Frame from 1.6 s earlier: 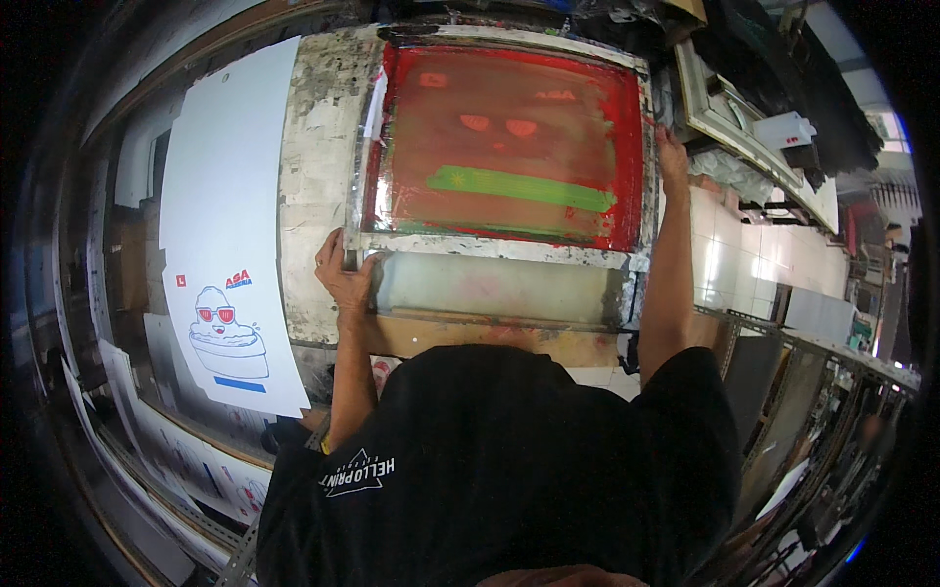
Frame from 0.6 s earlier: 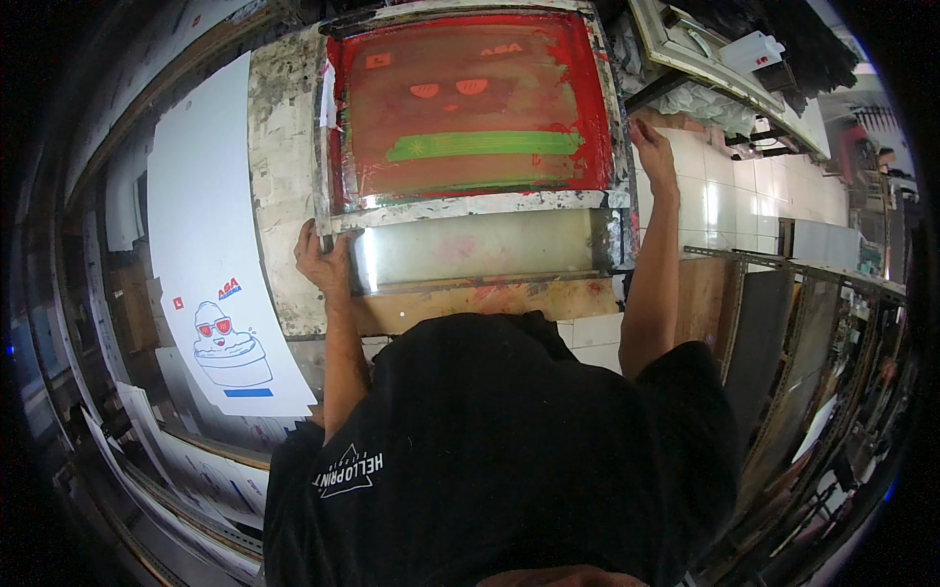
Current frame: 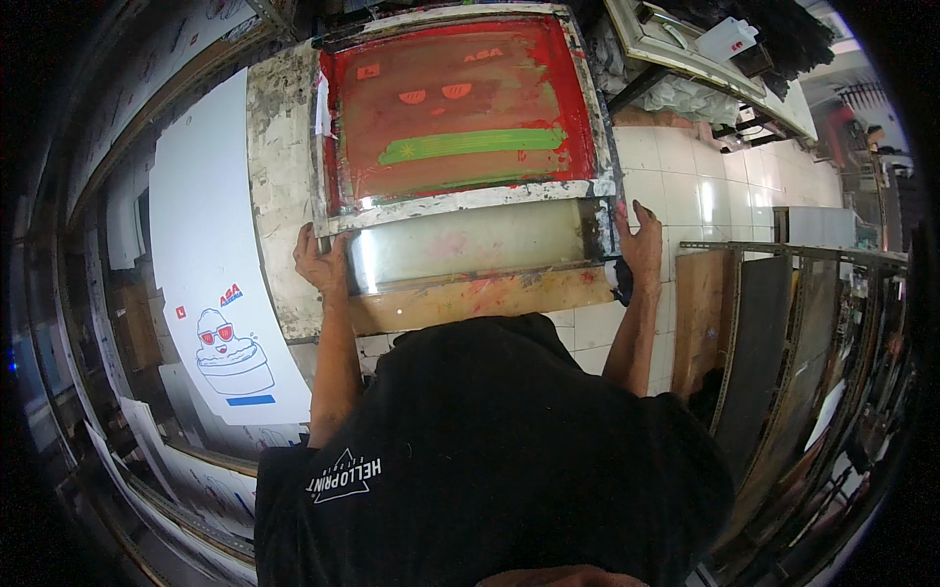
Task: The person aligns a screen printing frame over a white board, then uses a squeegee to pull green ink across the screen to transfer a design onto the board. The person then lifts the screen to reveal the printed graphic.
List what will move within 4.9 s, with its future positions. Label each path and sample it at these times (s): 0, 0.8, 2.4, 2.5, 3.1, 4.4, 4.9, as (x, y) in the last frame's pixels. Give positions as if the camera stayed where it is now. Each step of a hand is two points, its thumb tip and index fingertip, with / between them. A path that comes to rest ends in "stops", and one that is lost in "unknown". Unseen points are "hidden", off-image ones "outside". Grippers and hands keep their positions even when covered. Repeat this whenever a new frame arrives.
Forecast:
right hand: (620, 217)/(638, 204) (615, 163)/(626, 154) (530, 15)/(550, 9) (521, 12)/(542, 6) (485, 2)/outside (499, 15)/(498, 3) (503, 20)/outside

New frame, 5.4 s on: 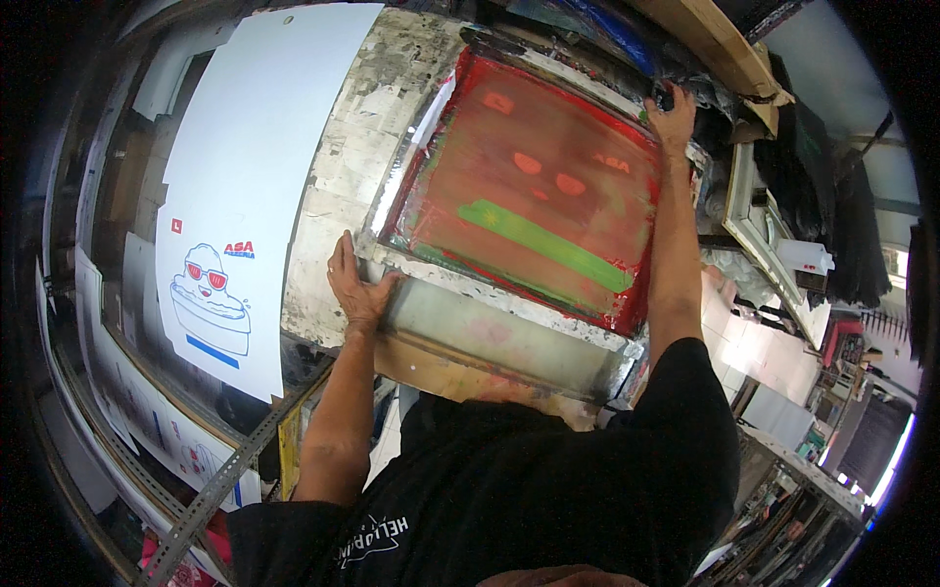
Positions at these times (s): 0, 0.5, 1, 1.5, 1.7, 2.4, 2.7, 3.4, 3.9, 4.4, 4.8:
metal clamp screw: (561, 41) (565, 45) (564, 51) (563, 52) (564, 50) (564, 53) (562, 62) (581, 69) (550, 59) stops
metal clamp screw: (662, 95) (651, 110) (651, 110) (651, 110) (651, 110) (651, 110) (651, 110) (651, 110) (657, 118) stops
right hand: (642, 95)/(661, 83) (546, 50)/(569, 59) (546, 52)/(571, 56) (549, 50)/(570, 54) (549, 53)/(568, 53) (542, 69)/(557, 51) (547, 81)/(564, 56) (572, 79)/(585, 59) (656, 134)/(664, 123) (653, 134)/(662, 123) (639, 117)/(657, 115)

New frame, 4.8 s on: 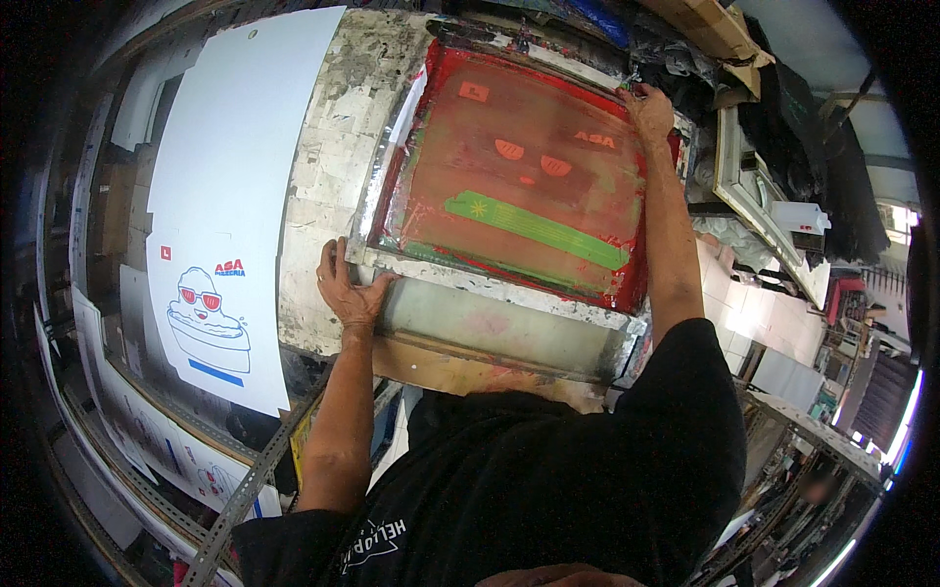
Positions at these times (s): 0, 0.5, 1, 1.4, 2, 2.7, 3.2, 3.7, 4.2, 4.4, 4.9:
metal clamp screw: (521, 41) (521, 41) (521, 41) (521, 41) (521, 41) (521, 41) (521, 41) (521, 41) (521, 41) (521, 41) (539, 20)
metal clamp screw: (636, 88) (644, 84) (649, 70) (639, 66) (647, 70) (636, 69) (640, 69) (637, 68) hidden hidden hidden
right hand: (618, 91)/(637, 87) (631, 85)/(643, 76) (638, 71)/(653, 67) (630, 65)/(641, 61) (630, 72)/(650, 79) (625, 67)/(643, 69) (626, 76)/(640, 73) (627, 64)/(641, 70) (571, 34)/(577, 21) (531, 23)/(535, 9) (520, 28)/(539, 26)

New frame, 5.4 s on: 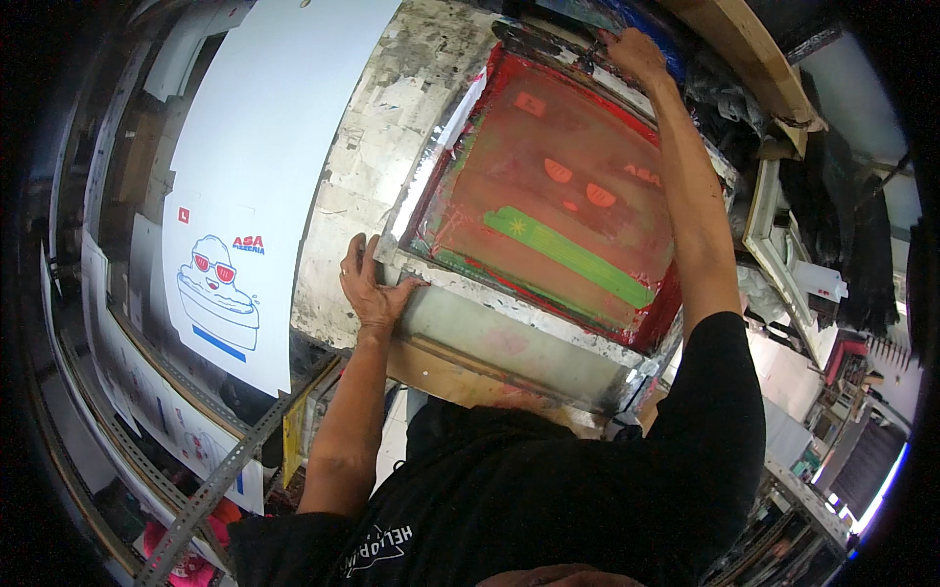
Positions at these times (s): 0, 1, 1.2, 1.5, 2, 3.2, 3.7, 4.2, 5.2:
metal clamp screw: (608, 40) (600, 42) (601, 41) (600, 46) (592, 44) (598, 55) (614, 56) (614, 54) (618, 71)
right hand: (596, 39)/(607, 48) (593, 53)/(597, 36) (594, 56)/(598, 44) (593, 50)/(597, 49) (583, 42)/(593, 45) (694, 100)/(699, 109) (601, 54)/(610, 48) (596, 47)/(609, 55) (698, 110)/(706, 120)

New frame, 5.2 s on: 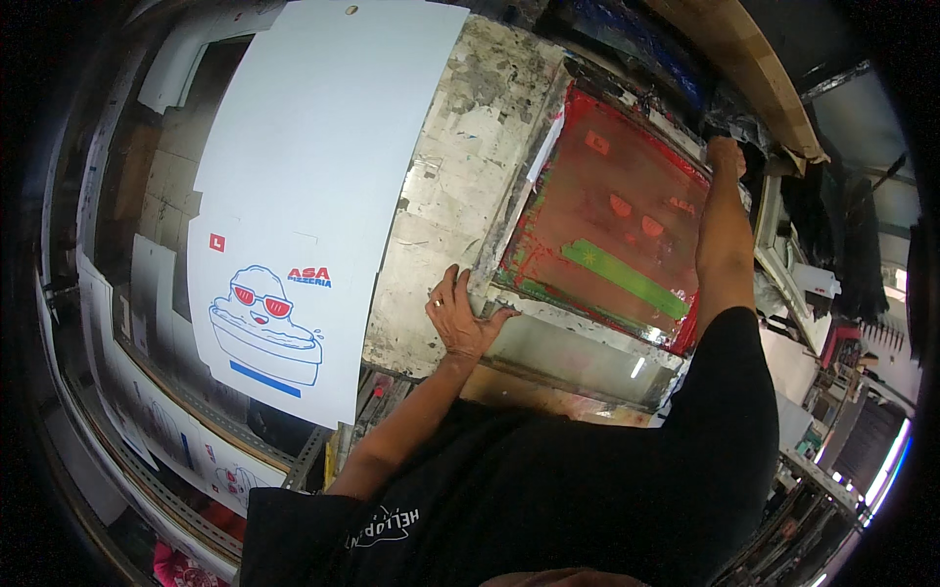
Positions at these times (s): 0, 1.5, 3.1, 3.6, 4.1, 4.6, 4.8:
dark cloth rag: hidden hidden (681, 433) (650, 432) (634, 411) (632, 414) (620, 408)
left hand: (516, 310)/(466, 272) (512, 305)/(462, 268) (604, 437)/(617, 401) (639, 416)/(659, 403) (630, 385)/(623, 381) (626, 376)/(631, 380) (619, 373)/(626, 374)
right hand: (719, 140)/(724, 147) (644, 74)/(648, 87) (694, 425)/(691, 414) (646, 417)/(651, 403) (635, 403)/(648, 389) (622, 413)/(644, 389) (625, 395)/(632, 385)

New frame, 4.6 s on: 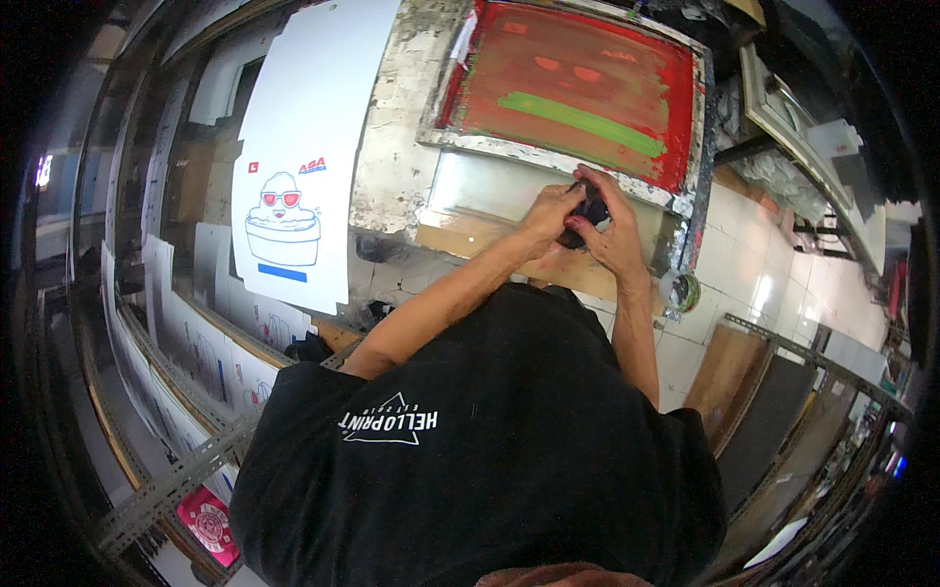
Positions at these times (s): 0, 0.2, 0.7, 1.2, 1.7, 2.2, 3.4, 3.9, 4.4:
dark cloth rag: (585, 214) (575, 218) (560, 228) (554, 211) (555, 226) (671, 255) (679, 292) (685, 302) (685, 302)
left hand: (581, 191)/(593, 201) (574, 193)/(587, 196) (551, 218)/(548, 216) (560, 201)/(567, 214) (572, 216)/(577, 221) (549, 203)/(548, 218) (436, 183)/(441, 187) (424, 172)/(428, 174) (411, 172)/(412, 170)
right hand: (573, 216)/(581, 174) (581, 208)/(578, 185) (577, 231)/(572, 210) (567, 223)/(566, 198) (574, 232)/(570, 200) (684, 244)/(683, 246) (697, 288)/(720, 283) (671, 237)/(700, 227) (651, 201)/(704, 202)

